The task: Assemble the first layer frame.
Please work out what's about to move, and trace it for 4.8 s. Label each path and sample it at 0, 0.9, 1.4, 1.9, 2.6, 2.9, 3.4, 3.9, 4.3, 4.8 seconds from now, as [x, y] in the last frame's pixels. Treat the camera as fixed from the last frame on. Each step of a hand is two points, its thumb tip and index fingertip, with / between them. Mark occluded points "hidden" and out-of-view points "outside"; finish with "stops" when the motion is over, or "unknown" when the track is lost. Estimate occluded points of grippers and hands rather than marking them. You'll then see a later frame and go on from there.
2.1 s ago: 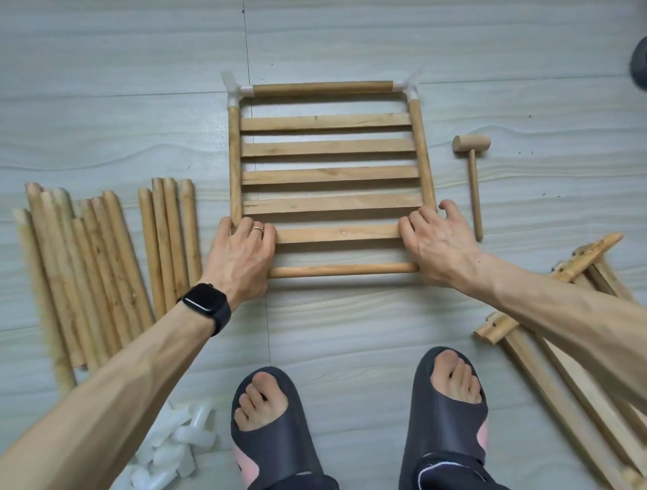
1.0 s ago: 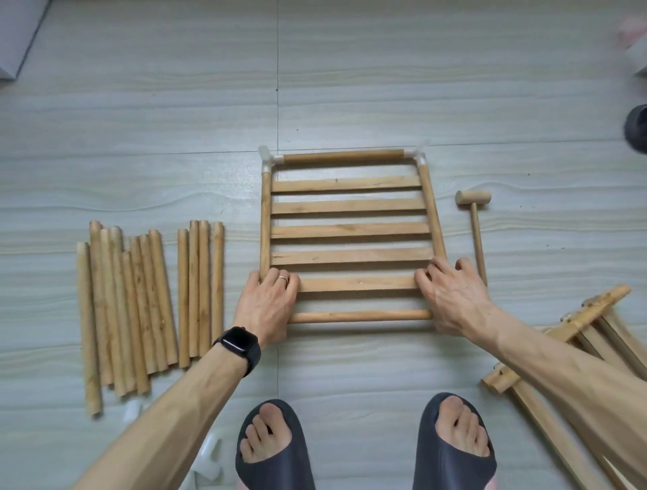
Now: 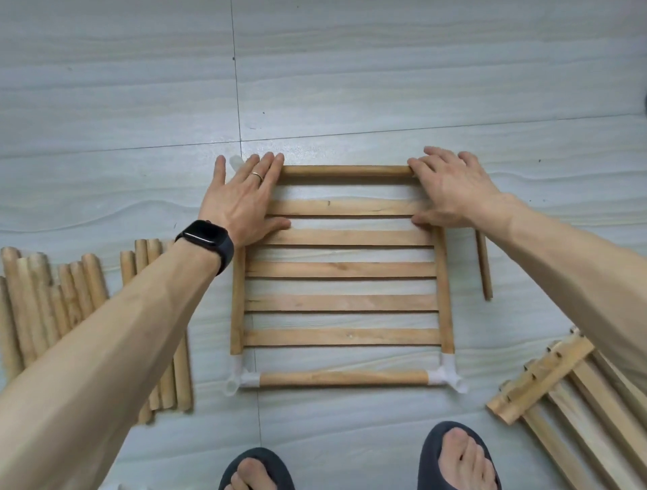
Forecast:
round wooden rod: [142, 261] [142, 261] [142, 261] [142, 261] [142, 261] [142, 261] [142, 261] [142, 261] [142, 261] [125, 281]
round wooden rod: [128, 270] [128, 270] [128, 270] [128, 270] [128, 270] [128, 270] [128, 270] [128, 270] [128, 270] [112, 276]
round wooden rod: [167, 379] [167, 379] [167, 379] [167, 379] [167, 379] [167, 379] [167, 379] [167, 379] [167, 379] [97, 332]
left hand: [292, 217]/[277, 152] [350, 381]/[331, 301] [332, 363]/[310, 305] [327, 362]/[305, 301] [320, 327]/[305, 282] [322, 327]/[306, 281] [156, 377]/[117, 354] [82, 390]/[47, 373] [172, 341]/[134, 344] [124, 323]/[126, 333]
right hand: [413, 217]/[414, 160] [440, 382]/[430, 317] [436, 348]/[426, 306] [413, 353]/[411, 306] [428, 295]/[443, 276] [418, 301]/[452, 264] [264, 356]/[247, 298] [248, 364]/[231, 314] [249, 367]/[231, 315] [251, 369]/[238, 307]

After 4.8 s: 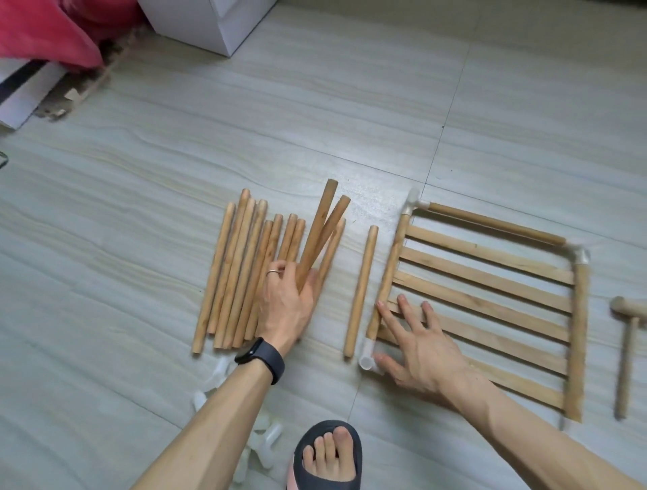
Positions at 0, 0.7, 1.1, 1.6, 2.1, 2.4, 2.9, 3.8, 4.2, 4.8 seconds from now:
round wooden rod: [319, 242] [531, 213] [506, 189] [493, 159] [436, 133] [440, 134] [463, 133] stops
round wooden rod: [314, 234] [378, 215] [386, 221] [368, 235] [367, 236] [368, 235] [525, 252] outside outside outside
round wooden rod: [328, 261] [330, 272] [331, 277] [304, 273] stops
left hand: [314, 268]/[303, 277] [398, 245]/[371, 235] [394, 252]/[361, 235] [366, 253]/[347, 243] [390, 250]/[342, 238] [366, 251]/[349, 247] [474, 266]/[466, 252] [484, 333]/[461, 272] [485, 331]/[461, 271] [467, 308]/[463, 264]
right hand: [375, 352]/[381, 300] [571, 193]/[550, 210] [540, 179]/[521, 189] [518, 143]/[508, 155] [421, 127]/[434, 128] [422, 152]/[432, 149] [544, 237]/[528, 255] outside outside [493, 327]/[511, 299]

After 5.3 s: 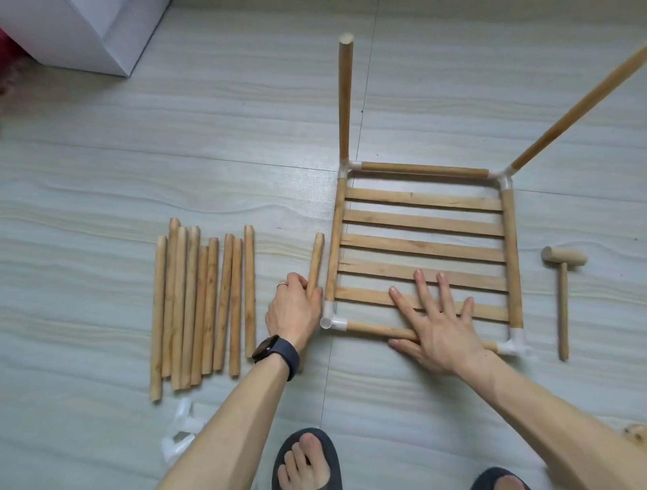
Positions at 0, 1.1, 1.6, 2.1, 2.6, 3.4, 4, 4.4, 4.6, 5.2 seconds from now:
round wooden rod: [312, 281] [498, 287] outside outside [635, 362] [575, 334] stops
round wooden rod: [250, 292] [250, 292] [250, 292] [250, 292] [250, 292] [250, 292] [249, 275] [288, 266] [328, 266] [366, 292]
left hand: [317, 285]/[304, 287] [448, 289]/[424, 254] [442, 314]/[421, 271] [445, 315]/[422, 272] [445, 315]/[421, 272] [446, 313]/[423, 269] [256, 288]/[238, 281] [283, 254]/[284, 266] [324, 248]/[331, 266] [327, 287]/[349, 265]
right hand: [388, 338]/[396, 286] [465, 315]/[472, 312] [578, 326]/[583, 333] [571, 337]/[577, 343] [556, 338]/[564, 341] [506, 342]/[535, 333] [344, 320]/[345, 277] [324, 321]/[345, 266] [330, 282]/[329, 262] [391, 232]/[402, 279]

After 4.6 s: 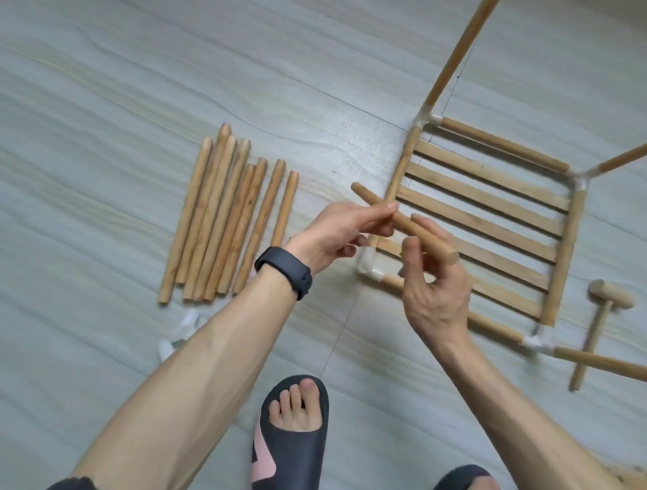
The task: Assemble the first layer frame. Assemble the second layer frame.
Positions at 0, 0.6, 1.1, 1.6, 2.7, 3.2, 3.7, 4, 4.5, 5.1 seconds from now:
round wooden rod: [603, 363] [603, 363] [603, 363] [603, 363] [556, 424] [571, 434] stops
round wooden rod: [404, 223] [468, 257] [402, 271] [390, 268] [355, 339] [346, 404] stops
white plastic corner connector: hidden hidden hidden hidden hidden hidden hidden [198, 323] [350, 268] hidden
left hand: [399, 204]/[393, 226] [370, 248]/[399, 234] [368, 256]/[392, 232] [362, 244]/[389, 222] [397, 316]/[362, 339] [286, 231]/[301, 267] [187, 346]/[168, 318] [199, 324]/[185, 326] [356, 255]/[349, 245] unknown
right hand: [405, 239]/[408, 219] [508, 205]/[508, 257] [380, 241]/[393, 286] [375, 241]/[384, 282] outside [476, 384]/[493, 351] [365, 359]/[361, 307] [392, 390]/[370, 338] [404, 338]/[398, 322] unknown

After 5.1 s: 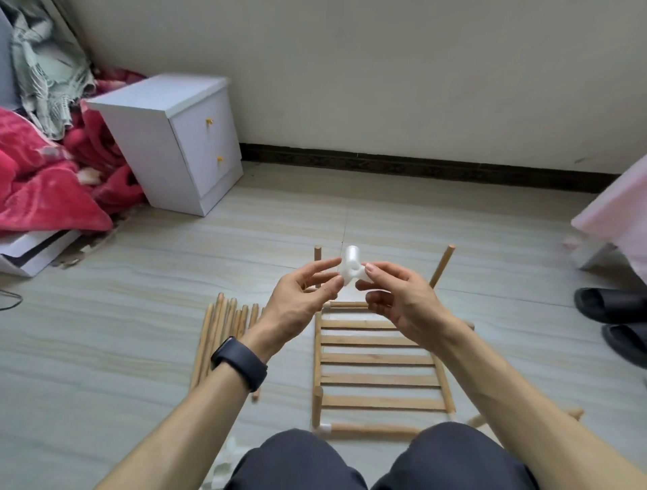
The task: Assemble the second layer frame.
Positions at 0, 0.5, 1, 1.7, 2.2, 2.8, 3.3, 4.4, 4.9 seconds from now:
slatted wooden shelf frame with white corners: [378, 361] [378, 361] [378, 361] [378, 361] [378, 361] [379, 361] [377, 363] [359, 334] [373, 326]
round wooden rod: [472, 412] [472, 412] [472, 412] [472, 412] [472, 412] [466, 424] [472, 428] [444, 379] [457, 367]
round wooden rod: [317, 407] [317, 407] [317, 407] [317, 407] [317, 407] [317, 407] hidden [306, 370] [320, 355]
white plastic corner connector: [352, 267] [431, 287] [537, 380] [528, 391] [523, 386] [518, 391] [534, 407] [456, 348] [471, 334]
left hand: [345, 278]/[343, 259] [428, 263]/[424, 267] [526, 352]/[517, 359] [536, 391]/[523, 378] [525, 394]/[539, 382] [527, 398]/[541, 389] [552, 417]/[563, 405] [319, 318]/[321, 305] [332, 304]/[331, 293]
right hand: [365, 267]/[356, 270] [441, 283]/[432, 282] [536, 368]/[524, 362] [542, 391]/[530, 396] [540, 393]/[523, 393] [493, 406]/[493, 412] [499, 418]/[496, 421] [469, 334]/[456, 356] [482, 322]/[463, 333]

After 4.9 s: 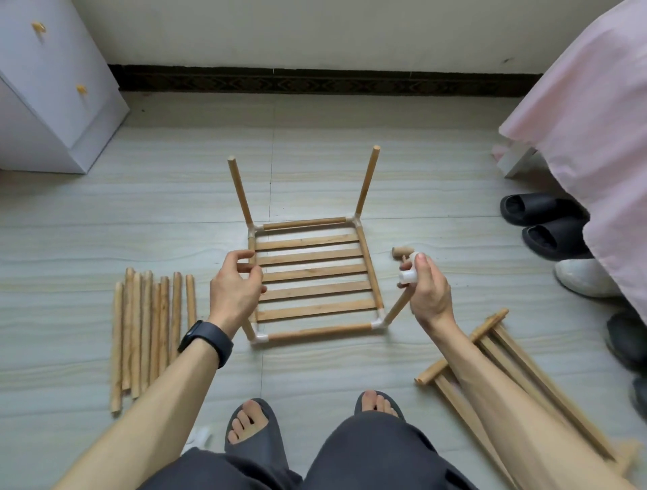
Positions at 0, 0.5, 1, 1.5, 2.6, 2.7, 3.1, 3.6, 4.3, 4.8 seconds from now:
round wooden rod: [248, 327] [227, 325] [227, 333] [227, 337] [240, 322] stops
white plastic corner connector: hidden hidden hidden [166, 445] [170, 208] [173, 223] [216, 213] [209, 265] [231, 283] [232, 288]
left hand: [256, 263]/[254, 251] [129, 381]/[131, 372] [154, 451]/[162, 440] [164, 437]/[157, 434] [157, 188]/[190, 188] [156, 194]/[196, 206] [183, 195]/[199, 197] [207, 218]/[229, 239] [210, 250]/[216, 258] [227, 279]/[224, 280]
right hand: [421, 255]/[403, 269] [220, 313]/[226, 280] [221, 320]/[216, 302] [217, 320]/[215, 304] [163, 195]/[177, 175] [168, 223]/[169, 207] [229, 199]/[221, 217] [210, 260]/[221, 264] [236, 271]/[237, 280] [237, 278]/[237, 276]

